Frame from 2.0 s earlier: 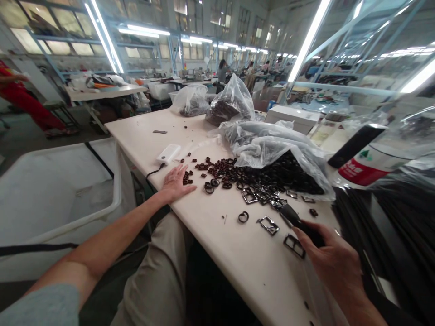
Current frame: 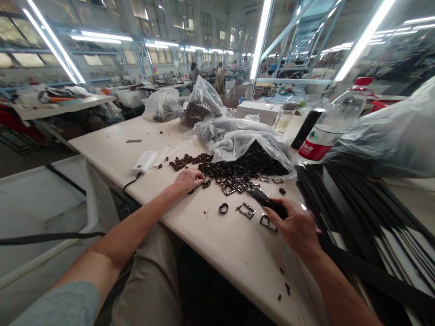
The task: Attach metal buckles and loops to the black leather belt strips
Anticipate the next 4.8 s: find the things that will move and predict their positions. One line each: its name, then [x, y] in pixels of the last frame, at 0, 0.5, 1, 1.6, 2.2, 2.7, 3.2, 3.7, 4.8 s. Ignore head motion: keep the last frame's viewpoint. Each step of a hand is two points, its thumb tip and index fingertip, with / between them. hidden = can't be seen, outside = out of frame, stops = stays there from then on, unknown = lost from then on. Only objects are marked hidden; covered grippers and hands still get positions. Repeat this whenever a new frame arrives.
black leather belt strip: [333, 252] [331, 251] [333, 252] [333, 251] [331, 251] [337, 254] [356, 266] [349, 267] [347, 275]
black belt loop: hidden hidden hidden hidden [208, 186] [208, 186] [212, 184] [234, 210] [236, 207]
left hand: [203, 180]/[204, 181] [186, 173]/[188, 173] [192, 175]/[198, 176] [211, 179]/[210, 179] [202, 169]/[205, 168] [201, 171]/[201, 171] [217, 188]/[218, 186] [240, 210]/[232, 206] [241, 217]/[241, 202]
right hand: [267, 206]/[270, 201] [266, 206]/[269, 201] [266, 206]/[270, 201] [266, 207]/[269, 201] [265, 208]/[268, 201] [262, 210]/[266, 204] [261, 211]/[262, 208] [251, 218]/[253, 221] [252, 217]/[256, 223]

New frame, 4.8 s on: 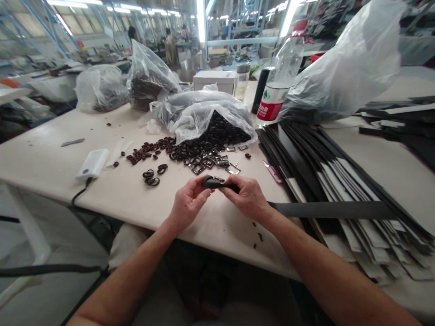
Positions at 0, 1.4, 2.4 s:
black leather belt strip: [299, 209] [295, 219] [320, 230]
black belt loop: [205, 183] [215, 185] hidden
left hand: [210, 191]/[208, 177] [214, 190]/[212, 186] [209, 182]/[211, 183]
right hand: [221, 187]/[226, 191] [217, 189]/[222, 193] [243, 165]/[244, 172]

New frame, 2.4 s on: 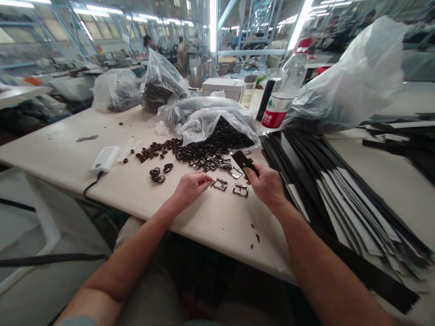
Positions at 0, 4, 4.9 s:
black leather belt strip: [316, 234] [303, 235] [319, 248]
right hand: [245, 168]/[246, 175] [222, 197]/[220, 197] [224, 196]/[220, 194]

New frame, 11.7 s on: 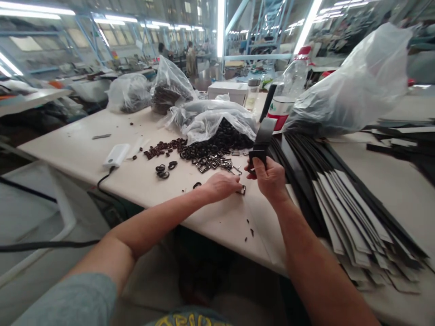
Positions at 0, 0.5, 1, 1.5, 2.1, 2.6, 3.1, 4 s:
black leather belt strip: [264, 136] [255, 138] [236, 148] [241, 143] [229, 155] [220, 166] [219, 162] [220, 160]
metal buckle: [258, 151] [252, 154] [234, 161] [240, 158] [228, 166] [218, 173] stops
metal buckle: [241, 189] [232, 177] [213, 170] [236, 188] stops
black belt loop: [197, 186] [197, 186] [197, 186] [200, 187] [204, 189] [212, 182] [215, 182] [218, 182]
left hand: [237, 188]/[237, 190] [228, 175]/[228, 177] [214, 167]/[212, 169] [224, 176]/[225, 174] [206, 186]/[206, 186] [215, 178]/[215, 177] [215, 181]/[216, 178] [216, 183]/[217, 178]
right hand: [254, 157]/[250, 164] [247, 160]/[245, 168] [230, 172]/[231, 182] [235, 168]/[235, 176] [224, 178]/[227, 186] [215, 188]/[216, 195] stops

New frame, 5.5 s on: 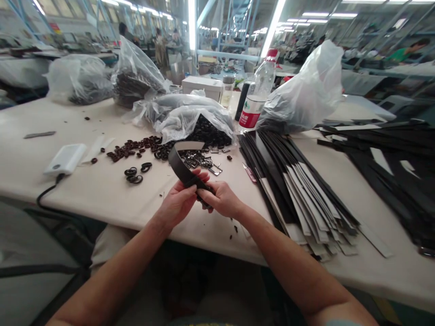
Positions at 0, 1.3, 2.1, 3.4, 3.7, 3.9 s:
black leather belt strip: [177, 164] [291, 110] hidden hidden hidden hidden
black leather belt strip with white end: hidden hidden hidden [247, 191] [248, 191] [238, 184]
right hand: [197, 191]/[201, 200] [293, 165]/[289, 166] [323, 179]/[327, 184] [298, 197]/[286, 199] [299, 190]/[291, 193] [254, 180]/[253, 166]

